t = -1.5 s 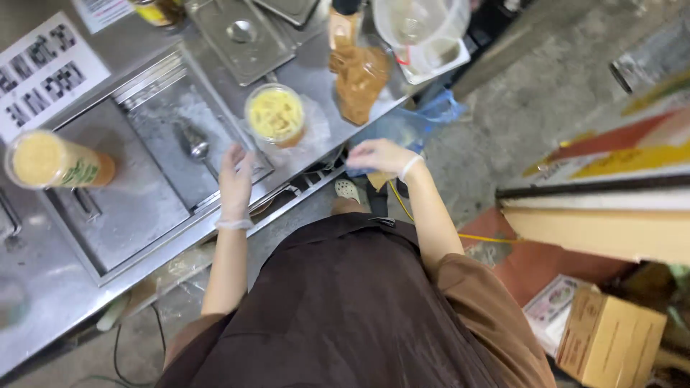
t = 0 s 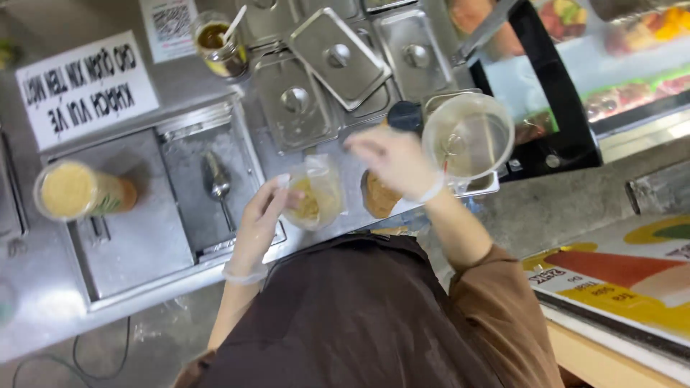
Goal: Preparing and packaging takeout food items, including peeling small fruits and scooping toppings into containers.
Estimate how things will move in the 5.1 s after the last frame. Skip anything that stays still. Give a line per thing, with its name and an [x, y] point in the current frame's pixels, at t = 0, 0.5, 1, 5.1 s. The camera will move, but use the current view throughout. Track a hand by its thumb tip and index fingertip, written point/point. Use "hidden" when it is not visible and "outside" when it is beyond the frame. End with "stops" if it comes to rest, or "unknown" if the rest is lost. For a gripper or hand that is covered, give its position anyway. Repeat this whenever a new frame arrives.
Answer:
left hand: [284, 196]/[291, 183] [280, 192]/[290, 187] [275, 179]/[285, 173] [31, 88]/[42, 70]

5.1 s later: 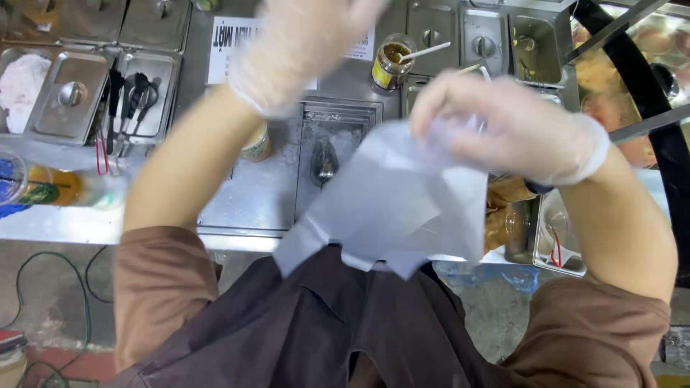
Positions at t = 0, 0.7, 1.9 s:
clear plastic cup bag: [394, 199] [331, 145] [262, 207]
left hand: [407, 48]/[403, 38] [318, 174]/[330, 169] [240, 211]/[225, 201]
right hand: [440, 141]/[422, 130] [344, 95]/[349, 64] [269, 152]/[255, 87]

